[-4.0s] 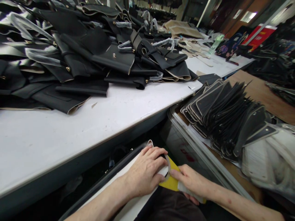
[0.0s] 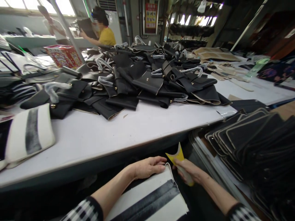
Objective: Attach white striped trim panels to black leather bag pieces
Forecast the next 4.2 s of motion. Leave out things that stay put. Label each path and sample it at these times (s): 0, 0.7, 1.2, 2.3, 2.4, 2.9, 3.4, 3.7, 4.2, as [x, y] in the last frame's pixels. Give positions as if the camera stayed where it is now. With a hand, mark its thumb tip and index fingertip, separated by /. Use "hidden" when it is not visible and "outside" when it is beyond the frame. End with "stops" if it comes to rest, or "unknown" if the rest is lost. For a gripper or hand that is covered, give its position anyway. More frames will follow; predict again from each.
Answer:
yellow plastic scraper tool: hidden [177, 159] [176, 159] [178, 169] [179, 171] [172, 167] [175, 159] [176, 164] [176, 166]
black bag with white striped panel: [150, 200] [153, 196] [152, 196] [149, 204] [150, 204] [129, 218] [129, 218] [141, 205] [144, 205]
left hand: [168, 169]/[169, 162] [172, 169]/[171, 154] [170, 167]/[169, 166] [171, 171]/[164, 170] [171, 172]/[164, 170] [90, 179]/[103, 174] [110, 177]/[115, 175] [160, 160]/[160, 161] [167, 164]/[167, 164]

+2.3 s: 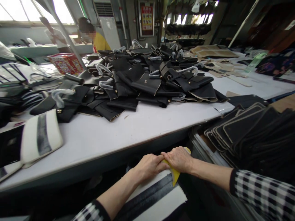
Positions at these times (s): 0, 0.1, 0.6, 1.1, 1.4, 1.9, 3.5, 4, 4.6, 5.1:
yellow plastic scraper tool: [177, 165] [178, 166] [172, 163] [174, 155] [175, 160] [175, 160] [120, 181] [94, 189] [88, 193] [90, 193]
black bag with white striped panel: [151, 196] [152, 197] [133, 207] [133, 207] [144, 197] [147, 198] [137, 203] [133, 205] [129, 207] [121, 216]
left hand: [170, 166]/[164, 166] [170, 166]/[164, 165] [97, 173]/[108, 170] [114, 171]/[120, 169] [159, 156]/[160, 157] [167, 160]/[167, 160] [108, 191]/[112, 191] unknown
right hand: [163, 155]/[170, 161] [163, 156]/[169, 160] [160, 151]/[168, 158] [166, 142]/[176, 154] [174, 147]/[166, 153] [167, 160]/[163, 156] [102, 180]/[118, 178] [65, 209]/[91, 191] outside/[86, 197] outside/[88, 198]

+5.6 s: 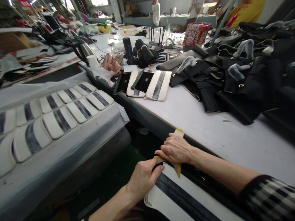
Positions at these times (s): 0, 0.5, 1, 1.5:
yellow plastic scraper tool: [174, 155] [178, 159] [179, 170] [179, 155]
black bag with white striped panel: [185, 200] [191, 203] [186, 205] [185, 199]
left hand: [163, 166]/[160, 171] [163, 166]/[163, 167] [160, 153]/[169, 162] [164, 159]/[170, 157]
right hand: [156, 152]/[168, 153] [158, 153]/[170, 156] [163, 157]/[171, 166] [179, 150]/[171, 147]

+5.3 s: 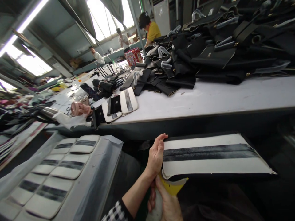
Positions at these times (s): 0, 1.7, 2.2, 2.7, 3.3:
yellow plastic scraper tool: [167, 192] [169, 189] [170, 190] [170, 191] [174, 189]

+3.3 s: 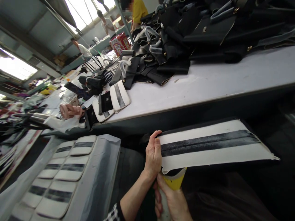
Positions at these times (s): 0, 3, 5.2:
yellow plastic scraper tool: [171, 185] [207, 80] [215, 81]
black bag with white striped panel: [210, 142] [202, 145] [192, 139]
left hand: [156, 139]/[161, 132] [157, 156]/[151, 143] unknown
right hand: [158, 173]/[155, 187] [210, 84]/[211, 75] unknown

